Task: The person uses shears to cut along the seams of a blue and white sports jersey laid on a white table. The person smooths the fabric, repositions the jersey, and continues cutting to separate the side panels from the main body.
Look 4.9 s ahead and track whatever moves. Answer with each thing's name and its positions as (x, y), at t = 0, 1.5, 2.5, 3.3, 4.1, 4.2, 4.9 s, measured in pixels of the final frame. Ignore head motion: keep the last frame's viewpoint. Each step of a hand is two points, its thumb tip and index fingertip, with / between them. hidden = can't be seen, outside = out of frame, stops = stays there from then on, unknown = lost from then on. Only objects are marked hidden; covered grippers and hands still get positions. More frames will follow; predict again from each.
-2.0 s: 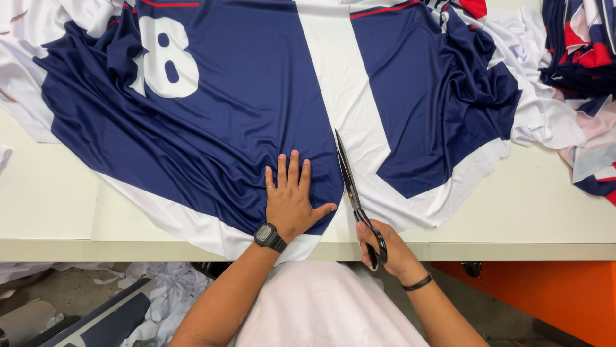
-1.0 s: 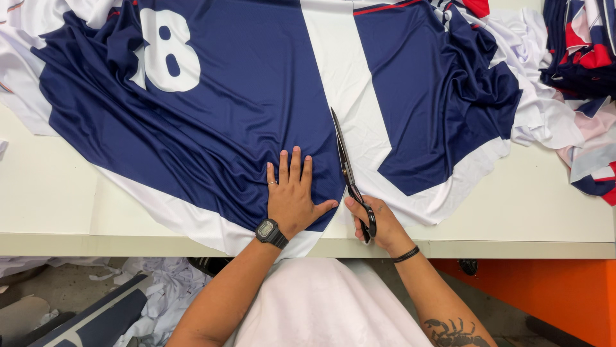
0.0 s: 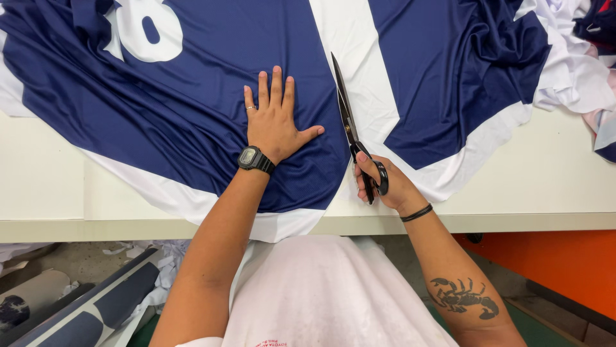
black-handled fabric shears: (351, 138) (340, 109) (332, 82) (326, 57) (321, 33) (322, 33) (404, 137)
navy and white jersey back panel with large number: (183, 92) (171, 90) (172, 91) (175, 90) (175, 86) (174, 86) (191, 104)
left hand: (322, 130)/(288, 79) (321, 130)/(284, 77) (322, 130)/(285, 77) (321, 130)/(285, 77) (321, 129)/(284, 74) (321, 129)/(284, 74) (287, 149)/(258, 104)
right hand: (361, 151)/(357, 174) (341, 123)/(348, 146) (332, 96)/(341, 120) (325, 67)/(334, 94) (323, 39)/(330, 72) (321, 41)/(330, 71) (401, 173)/(427, 150)

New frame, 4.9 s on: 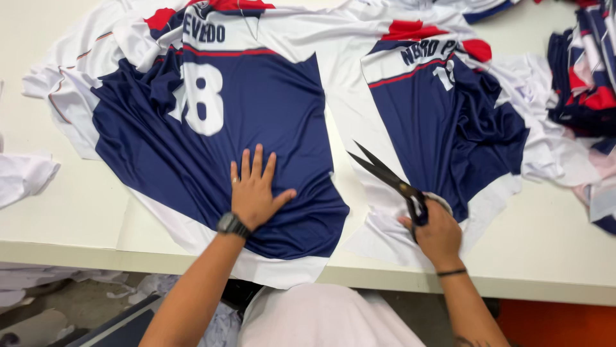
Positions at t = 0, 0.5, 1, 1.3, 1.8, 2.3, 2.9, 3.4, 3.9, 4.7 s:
black-handled fabric shears: (399, 186) (394, 197) (352, 197) (347, 208) (345, 193) (340, 168) (339, 161) (337, 161) (334, 158) (330, 143)
navy and white jersey back panel with large number: (217, 149) (215, 147) (209, 142) (208, 132) (205, 121) (202, 130) (201, 131) (200, 136) stops
navy and white jersey front panel with logo: (445, 130) (452, 150) (430, 123) stops
left hand: (295, 191)/(272, 152) (309, 173)/(287, 128) (307, 155)/(280, 117) (327, 72)/(325, 51) (313, 91)/(291, 52) (309, 136)/(287, 96) stops
right hand: (397, 219)/(420, 198) (391, 238)/(389, 238) (354, 214)/(359, 234) (346, 228)/(349, 245) (344, 213)/(351, 231) (339, 187)/(341, 204) (342, 178)/(342, 197) (341, 177)/(339, 198) (336, 173)/(337, 196) (331, 152)/(331, 176)

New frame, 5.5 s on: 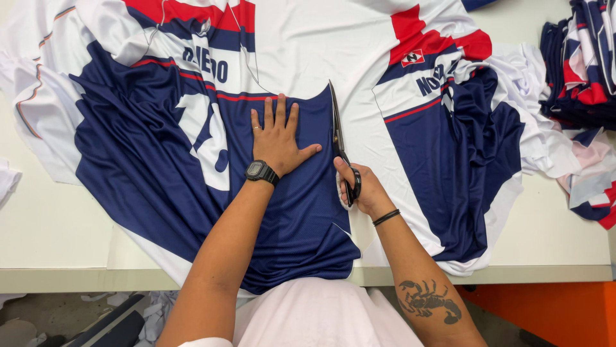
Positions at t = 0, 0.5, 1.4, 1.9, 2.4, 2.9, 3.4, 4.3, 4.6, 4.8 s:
black-handled fabric shears: (341, 147) (339, 122) (337, 94) (335, 59) (333, 32) (333, 23) (471, 256) (478, 135) (492, 77) (501, 77)
navy and white jersey back panel with large number: (206, 154) (201, 155) (200, 160) (202, 150) (200, 142) (201, 139) (218, 157) (302, 229) stops
navy and white jersey front panel with logo: (448, 143) (448, 143) (448, 143) (448, 143) (448, 143) (448, 143) (448, 143) (476, 143) (470, 110) (474, 103)
left hand: (320, 148)/(293, 104) (319, 147)/(293, 103) (322, 146)/(295, 103) (322, 144)/(295, 98) (322, 142)/(295, 96) (321, 142)/(294, 96) (272, 114)/(253, 72) (411, 127)/(397, 86) (385, 76)/(369, 39) (382, 66)/(369, 30)
right hand: (337, 156)/(341, 177) (340, 129)/(340, 156) (332, 97)/(341, 121) (333, 59)/(340, 87) (332, 24)/(338, 62) (330, 20)/(339, 48) (445, 294)/(456, 287) (471, 164)/(500, 148) (481, 110)/(511, 92) (483, 110)/(519, 91)

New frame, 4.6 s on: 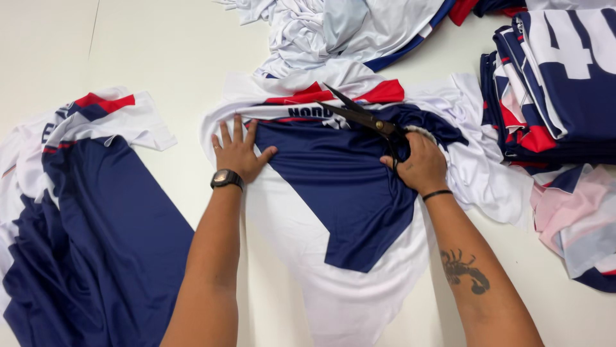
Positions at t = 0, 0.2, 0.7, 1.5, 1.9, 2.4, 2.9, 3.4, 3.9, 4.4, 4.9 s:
black-handled fabric shears: (380, 126) (384, 128) (427, 326) (423, 306) (422, 291) (409, 283) (404, 280) (385, 278) (382, 281) (384, 278) (362, 276)
navy and white jersey front panel with logo: (337, 178) (333, 173) (321, 177) (320, 194) (319, 187) (323, 186) (319, 188) (322, 186) (320, 184) (318, 181) (315, 183)
left hand: (276, 150)/(253, 120) (268, 143)/(245, 115) (301, 323)/(272, 272) (329, 340)/(281, 294) (332, 342)/(280, 296) (334, 340)/(281, 295) (343, 311)/(284, 282) stops
right hand: (382, 161)/(406, 136) (379, 162)/(407, 137) outside (454, 339)/(459, 327) (449, 323)/(467, 307) (440, 313)/(451, 297) (435, 308)/(445, 291) (412, 309)/(426, 294) (406, 309)/(423, 296) (404, 307)/(422, 297) (384, 306)/(403, 295)

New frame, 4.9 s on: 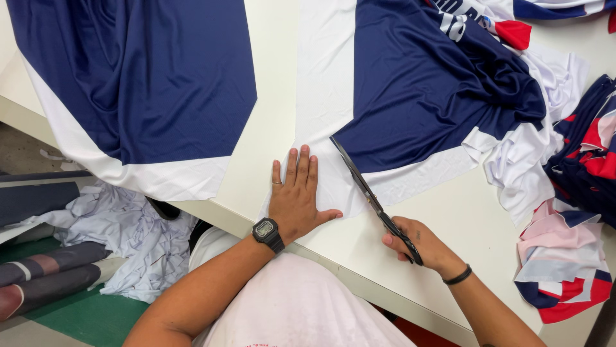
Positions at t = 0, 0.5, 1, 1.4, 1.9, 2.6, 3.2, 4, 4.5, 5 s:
black-handled fabric shears: (375, 205) (372, 201) (377, 197) (373, 211) (383, 154) (257, 208) (271, 171) (270, 166) (280, 164) (279, 161)
navy and white jersey front panel with logo: (424, 89) (423, 87) (423, 85) (428, 89) (392, 58) (375, 79) (376, 64) (373, 63) (370, 56) (370, 59)
left hand: (340, 216)/(311, 157) (341, 217)/(311, 158) (343, 216)/(313, 157) (336, 228)/(330, 183) (277, 66)/(280, 52) (294, 131)/(322, 97) (294, 124)/(321, 89) stops
right hand: (381, 237)/(394, 244) (373, 232)/(385, 238) (376, 232)/(392, 235) (389, 245)/(395, 253) (350, 187)/(379, 190) (239, 221)/(224, 231) (251, 175)/(238, 193) (247, 166)/(234, 190) (260, 171)/(244, 190) (261, 168)/(245, 187)

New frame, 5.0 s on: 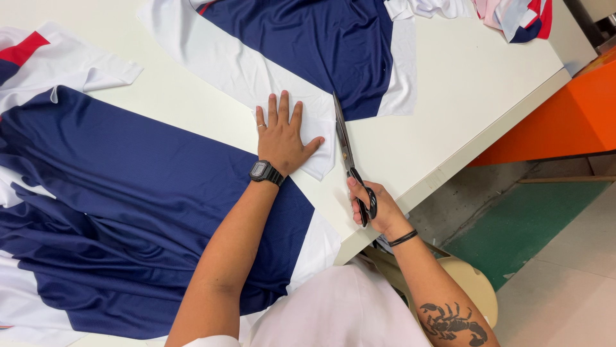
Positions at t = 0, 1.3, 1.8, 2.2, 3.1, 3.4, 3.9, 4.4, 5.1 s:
black-handled fabric shears: (348, 162) (364, 158) (369, 135) (367, 137) (346, 156) (342, 155) (341, 156) (347, 157) (361, 134)
navy and white jersey front panel with logo: (303, 48) (310, 48) (323, 42) (326, 42) (311, 51) (306, 50) (300, 50) (301, 48) (309, 44)
left hand: (321, 140)/(298, 102) (328, 142)/(316, 134) (315, 141)/(311, 140) (317, 139)/(313, 141) (315, 131)/(303, 120) (315, 130)/(302, 117) (315, 130)/(301, 117) (314, 130)/(300, 116) (306, 134)/(291, 119)
right hand: (350, 178)/(354, 198) (379, 167)/(384, 188) (387, 142)/(397, 158) (383, 148)/(394, 161) (355, 176)/(357, 196) (348, 174)/(351, 195) (343, 176)/(348, 196) (355, 176)/(356, 195) (374, 147)/(389, 157)

